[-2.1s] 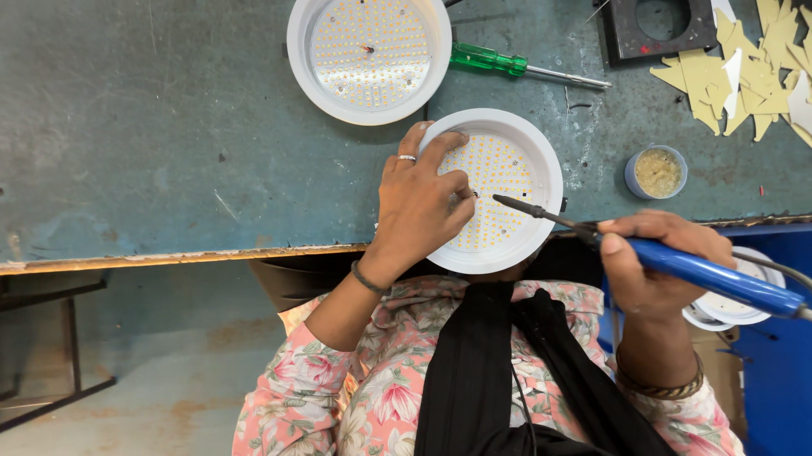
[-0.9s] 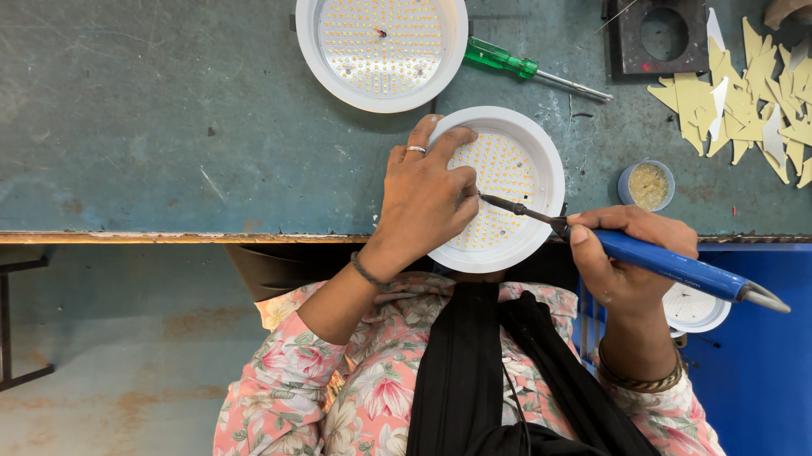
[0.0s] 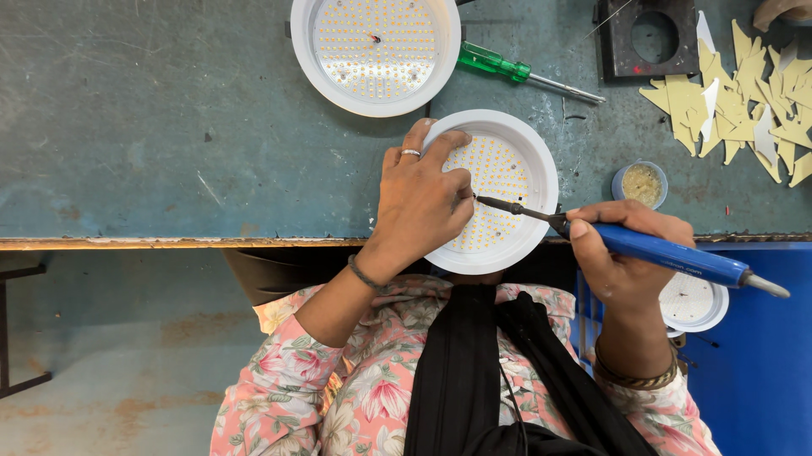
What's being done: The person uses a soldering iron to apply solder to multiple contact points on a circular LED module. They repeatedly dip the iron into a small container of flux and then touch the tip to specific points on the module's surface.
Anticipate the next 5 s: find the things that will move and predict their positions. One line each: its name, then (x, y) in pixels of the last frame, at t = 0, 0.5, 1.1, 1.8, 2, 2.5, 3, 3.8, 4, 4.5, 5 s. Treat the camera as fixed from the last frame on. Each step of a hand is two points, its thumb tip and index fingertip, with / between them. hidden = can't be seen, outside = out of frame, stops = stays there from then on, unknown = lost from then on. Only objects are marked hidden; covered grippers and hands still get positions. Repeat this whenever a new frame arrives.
blue-handled soldering iron: (624, 242) (631, 245) (546, 208) (554, 148) (577, 193) (579, 154) (573, 157) stops
left hand: (464, 197)/(458, 199) (463, 198)/(458, 200) (471, 195)/(471, 160) (439, 203)/(465, 178) (438, 198)/(459, 175) (438, 227)/(442, 199) (441, 213)/(457, 207) (450, 201)/(453, 196) (453, 194)/(457, 188) (439, 211)/(452, 212) (458, 213)/(456, 211)
right hand: (579, 220)/(580, 213) (587, 221)/(589, 219) (501, 237)/(533, 210) (522, 195)/(545, 157) (511, 221)/(557, 197) (522, 197)/(562, 166) (518, 193)/(561, 162) stops

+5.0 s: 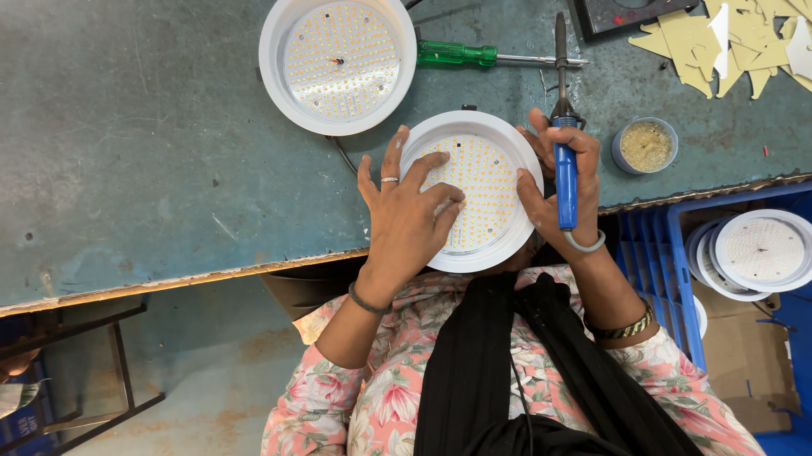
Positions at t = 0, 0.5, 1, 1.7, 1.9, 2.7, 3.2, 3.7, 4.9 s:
blue-handled soldering iron: (565, 128) (573, 150) (575, 153) (757, 149) (733, 141) (632, 150) (553, 138) (542, 147) (546, 148)
small blue flux container: (644, 146) (644, 146) (644, 146) (644, 146) (644, 146) (557, 192) (503, 183) (497, 187) (496, 187)
left hand: (459, 207)/(457, 205) (468, 203)/(455, 203) (461, 209)/(455, 207) (460, 206)/(459, 205) (462, 204)/(457, 205) (469, 196)/(463, 195) (475, 194)/(470, 186) stops
right hand: (518, 171)/(551, 132) (525, 194)/(556, 162) (529, 197)/(561, 167) (638, 178)/(727, 151) (624, 176)/(711, 144) (539, 220)/(609, 165) (500, 206)/(532, 164) (497, 208)/(519, 177) (495, 206)/(524, 178)

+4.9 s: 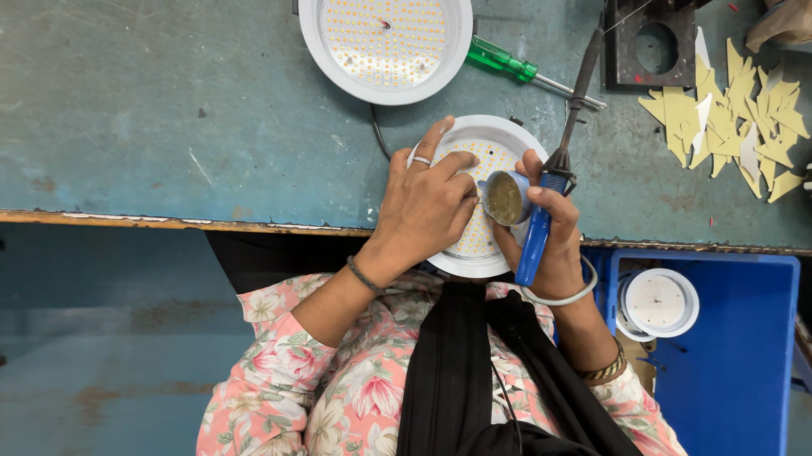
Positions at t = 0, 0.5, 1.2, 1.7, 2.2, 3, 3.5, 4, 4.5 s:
blue-handled soldering iron: (556, 174) (547, 177) (548, 183) (681, 194) (692, 181) (659, 232) (614, 218) (607, 216) (631, 221)
small blue flux container: (507, 198) (503, 199) (505, 204) (606, 198) (625, 182) stops
right hand: (489, 216)/(534, 196) (486, 216)/(524, 197) (489, 224)/(528, 203) (571, 213)/(651, 206) (634, 194)/(680, 182) (659, 216)/(650, 214) (596, 200)/(595, 199) (586, 199)/(586, 201) (604, 202)/(603, 200)

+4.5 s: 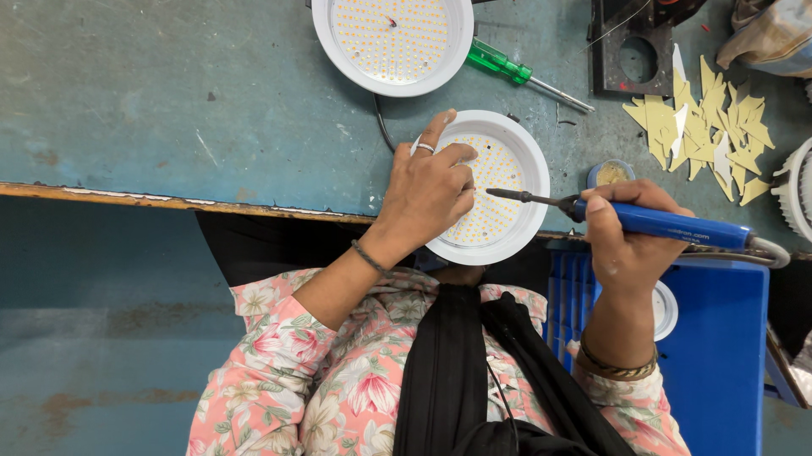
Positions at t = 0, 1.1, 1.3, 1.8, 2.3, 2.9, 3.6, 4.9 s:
blue-handled soldering iron: (618, 215) (588, 216) (631, 222) (545, 207) (561, 121) (567, 123) (579, 117) (576, 123)
round white LED module: (476, 187) (476, 187) (476, 187) (475, 187) (474, 155) (485, 158) (473, 174) (473, 172)
left hand: (465, 192)/(460, 191) (464, 190)/(459, 191) (461, 191)/(457, 191) (464, 184)/(461, 170) (467, 149)/(485, 142) (460, 154)/(473, 81) (456, 174)/(472, 141) (444, 188)/(451, 184)
right hand: (593, 197)/(592, 196) (574, 200)/(572, 201) (616, 205)/(609, 209) (504, 230)/(544, 204) (530, 166)/(552, 134) (527, 183)/(557, 132) (516, 159)/(568, 126) (515, 159)/(566, 128)

